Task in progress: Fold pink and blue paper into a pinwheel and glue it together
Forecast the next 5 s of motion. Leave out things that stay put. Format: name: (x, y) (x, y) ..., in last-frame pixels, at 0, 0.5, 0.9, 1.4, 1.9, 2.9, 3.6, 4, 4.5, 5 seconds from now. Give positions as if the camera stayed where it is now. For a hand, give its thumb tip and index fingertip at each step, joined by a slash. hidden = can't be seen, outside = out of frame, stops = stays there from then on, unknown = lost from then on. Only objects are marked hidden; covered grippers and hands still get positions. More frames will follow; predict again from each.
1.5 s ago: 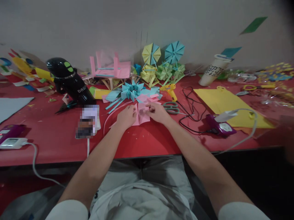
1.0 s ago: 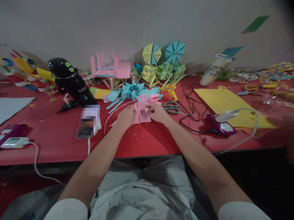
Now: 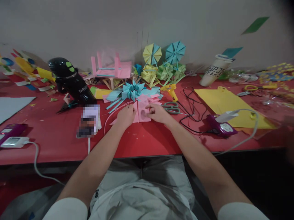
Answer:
pink square paper sheet: (134, 117) (134, 117) (134, 117) (134, 116) (134, 117) (148, 116) (147, 109) (144, 107) (146, 111) (146, 114)
pink paper offcut strip: (144, 112) (145, 111) (145, 112) (146, 110) (149, 107) hidden hidden hidden hidden hidden
left hand: (135, 110)/(134, 111) (135, 110)/(134, 111) (135, 110)/(134, 111) (136, 110)/(134, 110) (134, 111)/(135, 108) (132, 97)/(141, 101) (145, 114)/(145, 106) (140, 108)/(140, 104) (132, 104)/(139, 105) (141, 114)/(138, 107)
right hand: (146, 115)/(145, 110) (146, 115)/(145, 110) (145, 115)/(146, 110) (148, 113)/(147, 109) (153, 108)/(152, 105) (148, 103)/(149, 104) (149, 101)/(152, 102) (149, 105)/(148, 102) (154, 105)/(152, 103) (152, 105)/(150, 99)

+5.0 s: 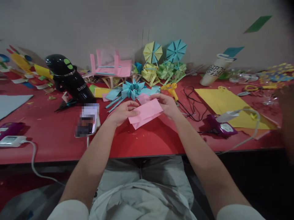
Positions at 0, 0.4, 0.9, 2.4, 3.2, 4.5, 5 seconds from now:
pink square paper sheet: (146, 113) (148, 108) (145, 106) (142, 108) (142, 122) (142, 122) (142, 119)
left hand: (141, 113)/(138, 106) (140, 113)/(139, 105) (138, 111)/(138, 104) (145, 111)/(140, 104) (144, 111)/(140, 105) (144, 109)/(141, 105) (139, 103)/(137, 104)
right hand: (152, 104)/(151, 98) (156, 97)/(157, 94) (163, 90)/(162, 95) (142, 109)/(146, 109) (142, 110)/(147, 113) (144, 109)/(146, 112) (145, 107)/(147, 111)

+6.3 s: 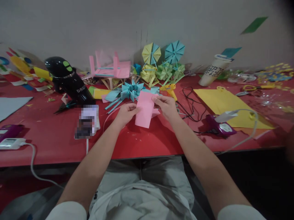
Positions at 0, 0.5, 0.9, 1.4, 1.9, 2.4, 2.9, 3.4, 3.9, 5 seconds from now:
pink square paper sheet: (145, 109) (145, 108) (144, 108) (145, 106) (141, 103) (140, 115) (142, 126) (141, 126) (140, 125) (141, 117)
left hand: (144, 108)/(142, 109) (145, 112)/(142, 110) (144, 112)/(139, 111) (141, 113)/(139, 108) (132, 105)/(134, 102) (138, 106)/(135, 104) (142, 112)/(141, 111) (142, 113)/(143, 107) (141, 112)/(143, 108) (140, 105)/(137, 111)
right hand: (152, 98)/(153, 101) (153, 98)/(154, 101) (153, 98)/(153, 101) (153, 97)/(155, 100) (146, 111)/(147, 99) (143, 113)/(145, 114) (142, 114)/(146, 115) (142, 113)/(145, 115) (143, 110)/(145, 111) (148, 103)/(148, 105)

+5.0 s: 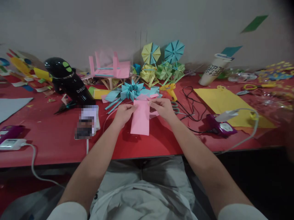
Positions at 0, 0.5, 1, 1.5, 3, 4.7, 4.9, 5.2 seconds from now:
pink square paper sheet: (141, 117) (143, 111) (144, 108) (144, 116) (141, 116) (143, 109) (143, 107) (142, 100)
left hand: (140, 105)/(137, 112) (141, 107)/(139, 111) (140, 109)/(137, 112) (139, 112)/(139, 115) (133, 111)/(134, 112) (133, 107)/(134, 109) (133, 107)/(134, 107) (132, 107)/(132, 105)
right hand: (148, 103)/(148, 105) (152, 98)/(152, 100) (155, 96)/(154, 98) (148, 109)/(149, 107) (150, 110)/(149, 111) unknown

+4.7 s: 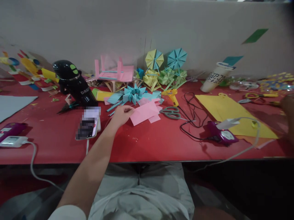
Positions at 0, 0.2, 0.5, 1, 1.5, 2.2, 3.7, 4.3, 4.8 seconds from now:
pink square paper sheet: (144, 112) (144, 111) (143, 104) (143, 113) (142, 114) (141, 117) (141, 118) (141, 119) (144, 123)
left hand: (134, 111)/(135, 112) (134, 110)/(135, 110) (133, 110)/(133, 108) (137, 114)/(136, 112) (141, 113)/(140, 110) (139, 113)/(139, 110) (140, 112)/(137, 112) (141, 113)/(137, 113) (141, 116)/(141, 117)

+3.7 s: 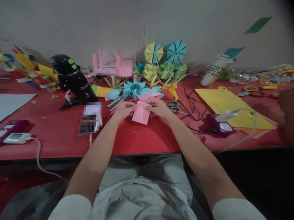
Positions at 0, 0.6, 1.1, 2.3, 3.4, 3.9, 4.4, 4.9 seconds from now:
pink square paper sheet: (142, 112) (142, 113) (144, 118) (144, 117) (141, 115) (142, 111) (140, 109) (139, 111)
left hand: (141, 107)/(138, 107) (141, 107)/(138, 108) (141, 111)/(142, 111) (141, 111)/(141, 113) (140, 105)/(140, 106) (141, 109)/(139, 109) (138, 107)/(138, 106) (136, 103)/(137, 104)
right hand: (143, 108)/(145, 107) (144, 109)/(144, 107) (142, 108)/(142, 109) (141, 107)/(145, 110) (143, 105)/(143, 110) (142, 109)/(143, 105) (144, 109)/(141, 106) (145, 110)/(137, 106)

